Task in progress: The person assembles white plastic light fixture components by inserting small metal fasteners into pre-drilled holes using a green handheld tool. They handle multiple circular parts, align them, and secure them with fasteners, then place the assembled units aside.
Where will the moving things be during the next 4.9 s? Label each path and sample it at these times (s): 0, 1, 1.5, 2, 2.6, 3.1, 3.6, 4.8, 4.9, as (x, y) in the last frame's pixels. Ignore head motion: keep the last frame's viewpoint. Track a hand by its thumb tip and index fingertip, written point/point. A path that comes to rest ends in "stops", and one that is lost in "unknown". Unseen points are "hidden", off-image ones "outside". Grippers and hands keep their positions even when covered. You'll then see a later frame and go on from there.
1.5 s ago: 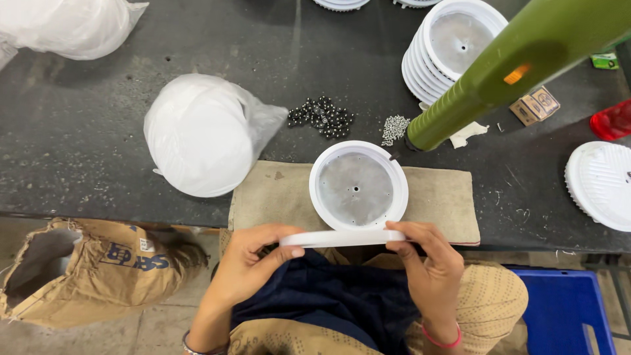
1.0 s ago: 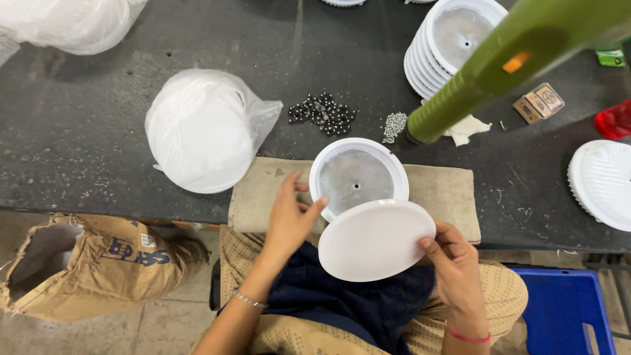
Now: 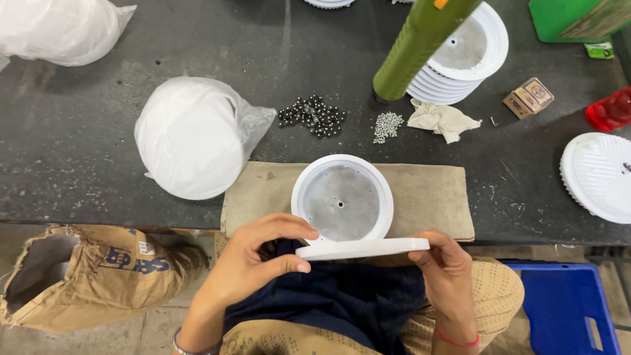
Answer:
flat white plastic diffuser disc: (363, 248) (348, 237) (343, 227) (343, 208) (343, 207) (340, 217) (341, 213) (340, 208) (337, 213)
round white light housing with metal plate: (342, 201) (342, 201) (342, 201) (342, 201) (342, 201) (342, 201) (342, 201) (335, 204) (329, 208)
left hand: (304, 268)/(310, 237) (293, 244)/(297, 223) (297, 217)/(296, 205) (307, 191)/(306, 175) (302, 204)/(299, 182) (290, 224)/(287, 200) (303, 196)/(304, 179) (326, 189)/(303, 173) (321, 200)/(293, 185)
right hand: (410, 251)/(412, 240) (401, 248)/(399, 229) (391, 227)/(391, 215) (383, 224)/(390, 205) (384, 228)/(392, 206) (391, 241)/(400, 219) (380, 240)/(387, 217) (374, 236)/(386, 215) (373, 241)/(388, 219)

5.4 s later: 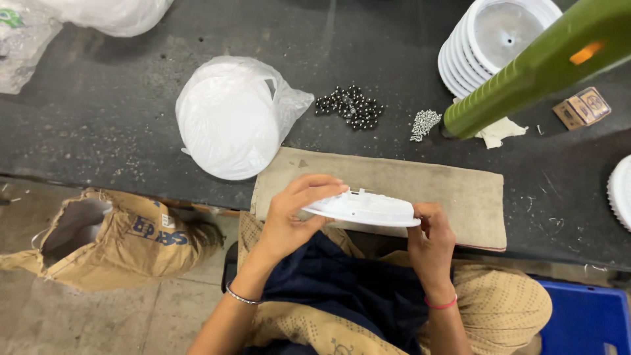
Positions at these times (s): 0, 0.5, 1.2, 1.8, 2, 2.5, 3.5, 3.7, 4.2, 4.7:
round white light housing with metal plate: (361, 208) (372, 228) (384, 231) (590, 234) hidden hidden hidden hidden hidden (345, 227)
left hand: (326, 216)/(342, 187) (337, 238)/(360, 226) (342, 236)/(366, 227) (357, 237)/(383, 221) (356, 236)/(382, 220) (356, 234)/(381, 216) (361, 233)/(373, 192) (359, 233)/(372, 192) (360, 231)/(370, 189) (359, 226)/(364, 198)
right hand: (410, 215)/(414, 211) (410, 227)/(412, 222) (411, 228)/(415, 222) (441, 156)/(444, 148) (432, 143)/(439, 138) (425, 145)/(425, 141) (402, 233)/(389, 225) (399, 233)/(388, 226) (397, 232)/(388, 226) (390, 215)/(385, 216)

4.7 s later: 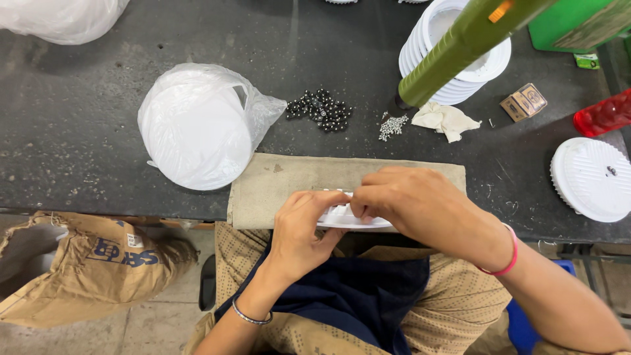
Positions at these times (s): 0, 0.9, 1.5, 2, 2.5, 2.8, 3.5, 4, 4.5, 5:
round white light housing with metal plate: (349, 212) (360, 202) (358, 204) (357, 204) (352, 206) (353, 197) (348, 220) (350, 197) (363, 224) (356, 226)
green electric screwdriver: (463, 47) (561, 118) (545, 172) (533, 168) (522, 168) (514, 147) (527, 87) (421, 54) stops
left hand: (340, 224)/(343, 197) (339, 216)/(350, 198) (340, 217)/(350, 201) (343, 219)/(351, 202) (341, 218)/(343, 188) (342, 210)/(331, 169) (318, 232)/(330, 209) (305, 205)/(303, 180) (352, 237)/(361, 217) (335, 240)/(351, 229)
right hand: (369, 210)/(365, 211) (540, 100)/(506, 141) (487, 163)/(474, 186) (471, 161)/(461, 184) (447, 161)/(446, 186) (417, 143)/(428, 172) (478, 123)/(478, 101) (362, 228)/(370, 205) (378, 235)/(375, 212) (410, 217)/(411, 195)

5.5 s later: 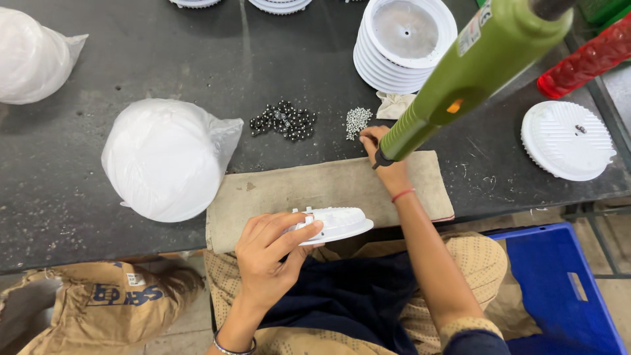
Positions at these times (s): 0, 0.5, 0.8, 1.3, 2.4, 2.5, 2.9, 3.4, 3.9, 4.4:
round white light housing with metal plate: (327, 225) (325, 226) (321, 228) (316, 230) (323, 230) (322, 232) (321, 233) (320, 233) (315, 233) (312, 232)
green electric screwdriver: (463, 84) (463, 84) (463, 84) (463, 84) (498, 169) (506, 194) (489, 191) (480, 191) (473, 197) (450, 191)
left hand: (306, 241)/(316, 224) (307, 242)/(315, 226) (300, 248)/(313, 230) (304, 248)/(307, 230) (303, 247)/(311, 231) (302, 247)/(311, 232) (302, 250)/(312, 234) (303, 249)/(310, 232) (304, 248)/(303, 222) (303, 246)/(302, 219)
right hand: (363, 139)/(365, 135) (358, 132)/(360, 129) (366, 191)/(362, 185) (335, 244)/(321, 237) (445, 178)/(436, 183) (446, 214)/(433, 207) (418, 212)/(415, 210) (402, 210)/(405, 212) (391, 210)/(400, 214) (368, 201)/(378, 203)

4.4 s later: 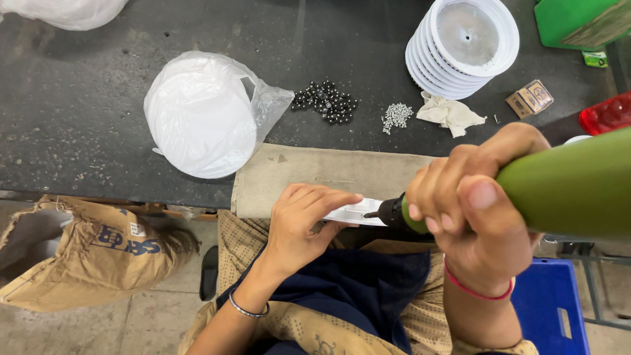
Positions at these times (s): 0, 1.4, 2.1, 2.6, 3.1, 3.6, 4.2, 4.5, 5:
flat white plastic diffuser disc: hidden hidden hidden hidden (399, 203) (511, 175) stops
round white light housing with metal plate: (359, 211) (347, 213) (338, 206) (348, 215) (397, 202) (509, 176) stops
green electric screwdriver: (532, 192) (508, 58) (493, 72) (418, 89) stops
left hand: (344, 224)/(355, 196) (330, 223)/(338, 200) (317, 214)/(330, 204) (347, 228)/(365, 219) (381, 195)/(379, 173) (357, 196)/(353, 172) (369, 193)/(370, 173) (367, 193)/(369, 174) (357, 188)/(352, 166)
right hand: (483, 179)/(478, 186) (436, 79)/(446, 82) (430, 94)/(453, 77) (446, 170)/(440, 153) (470, 246)/(450, 218) (539, 210)/(527, 202) (618, 208)/(602, 204) (623, 203)/(614, 205) outside

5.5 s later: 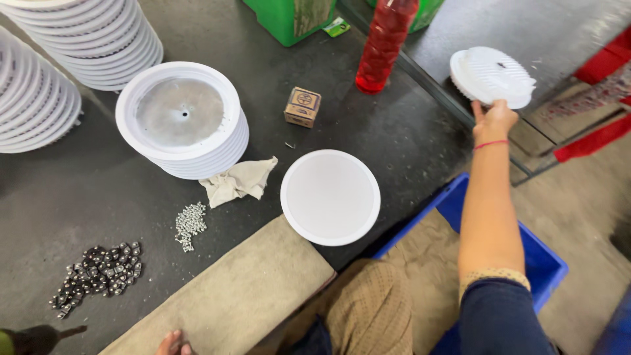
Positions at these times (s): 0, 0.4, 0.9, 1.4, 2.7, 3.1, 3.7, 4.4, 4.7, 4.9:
flat white plastic diffuser disc: (330, 197) (330, 197) (330, 197) (339, 188) hidden (395, 143) stops
round white light housing with metal plate: (330, 197) (330, 197) (330, 197) (340, 187) hidden (394, 145) stops
ribbed white round light fixture: (492, 78) (485, 60) (480, 65) stops
left hand: (179, 318)/(160, 307) (185, 306)/(192, 313) (182, 345)/(174, 333) outside unknown
right hand: (498, 84)/(502, 76) (476, 74)/(483, 67) (460, 82)/(462, 89) (380, 174)/(380, 171) (212, 342)/(215, 340) (228, 340)/(224, 341) (291, 262)/(290, 259) outside outside (176, 281)/(175, 272)

